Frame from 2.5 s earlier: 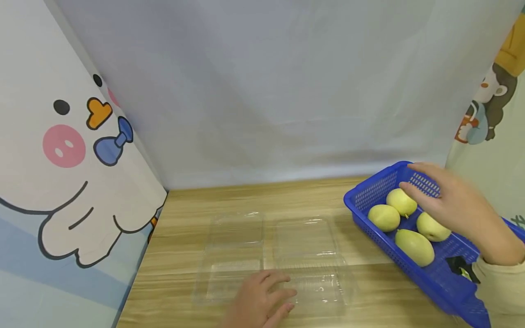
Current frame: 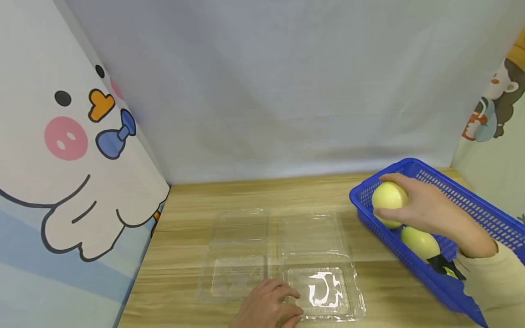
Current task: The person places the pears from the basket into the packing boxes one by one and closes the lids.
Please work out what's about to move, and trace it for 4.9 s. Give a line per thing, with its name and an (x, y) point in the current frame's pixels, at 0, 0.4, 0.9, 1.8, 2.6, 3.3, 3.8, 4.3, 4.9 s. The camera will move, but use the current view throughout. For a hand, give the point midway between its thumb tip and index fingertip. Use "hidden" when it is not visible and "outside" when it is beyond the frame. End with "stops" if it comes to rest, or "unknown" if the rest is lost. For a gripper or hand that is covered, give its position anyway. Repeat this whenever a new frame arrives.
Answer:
yellow pear: (390, 203) (345, 248) (329, 275) (328, 284) stops
yellow pear: (421, 244) (421, 244) (421, 244) (421, 244) (421, 244) (421, 244) (421, 244) (414, 239) (419, 226)
right hand: (366, 194) (325, 240) (312, 270) (311, 276) (333, 201) (383, 180) (393, 224) (395, 233) (401, 215)

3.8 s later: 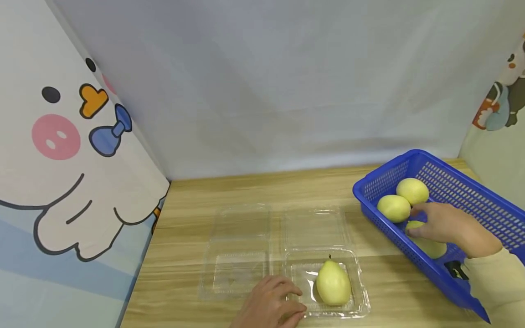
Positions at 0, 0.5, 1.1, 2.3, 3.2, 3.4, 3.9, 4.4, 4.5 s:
yellow pear: (427, 240) (422, 236) (427, 222) (310, 267) (303, 281) stops
right hand: (399, 219) (401, 229) (407, 210) (296, 257) (293, 270) (293, 270) (296, 236) (304, 204) (303, 204)

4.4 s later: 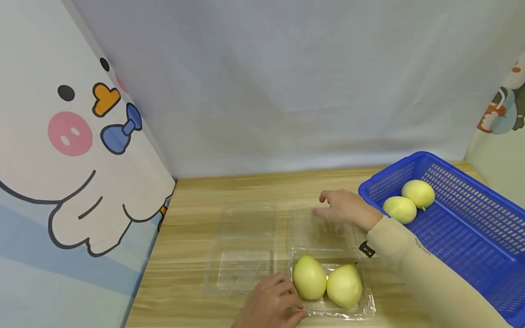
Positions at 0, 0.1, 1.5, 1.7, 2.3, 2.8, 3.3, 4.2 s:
clear plastic clamshell box: (327, 267) (328, 266) (329, 267) (330, 270) (330, 280) (328, 280) (328, 281) (325, 274)
left hand: (299, 303) (299, 303) (302, 296) (302, 289) (300, 284) (306, 300) (302, 301) (293, 296)
right hand: (309, 204) (308, 204) (321, 203) (325, 214) (346, 255) (354, 284) (349, 301) (349, 302)

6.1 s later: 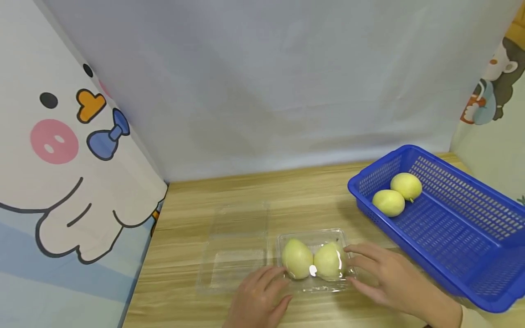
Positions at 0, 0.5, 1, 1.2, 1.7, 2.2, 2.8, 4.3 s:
yellow pear: (389, 202) (389, 202) (389, 202) (389, 202) (389, 202) (385, 204) (383, 200) (266, 242)
left hand: (285, 283) (256, 267) (231, 271) (229, 274) stops
right hand: (338, 265) (342, 225) (376, 180) (384, 171) (375, 192) (368, 200) (370, 198) (260, 238)

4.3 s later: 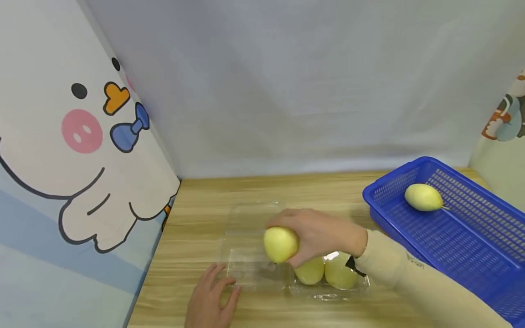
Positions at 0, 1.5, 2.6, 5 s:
yellow pear: (281, 244) (265, 267) (268, 258) (268, 258)
right hand: (273, 241) (259, 261) (277, 220) (410, 190)

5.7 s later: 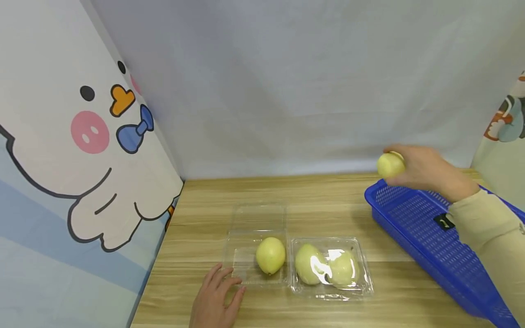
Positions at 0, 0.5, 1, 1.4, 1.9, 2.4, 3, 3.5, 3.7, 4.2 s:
yellow pear: (392, 166) (314, 186) (261, 223) (240, 244) (238, 256) (241, 263) stops
right hand: (375, 167) (303, 186) (254, 222) (234, 240) (231, 249) (234, 256) (235, 241) (249, 210) (257, 202) (269, 197)

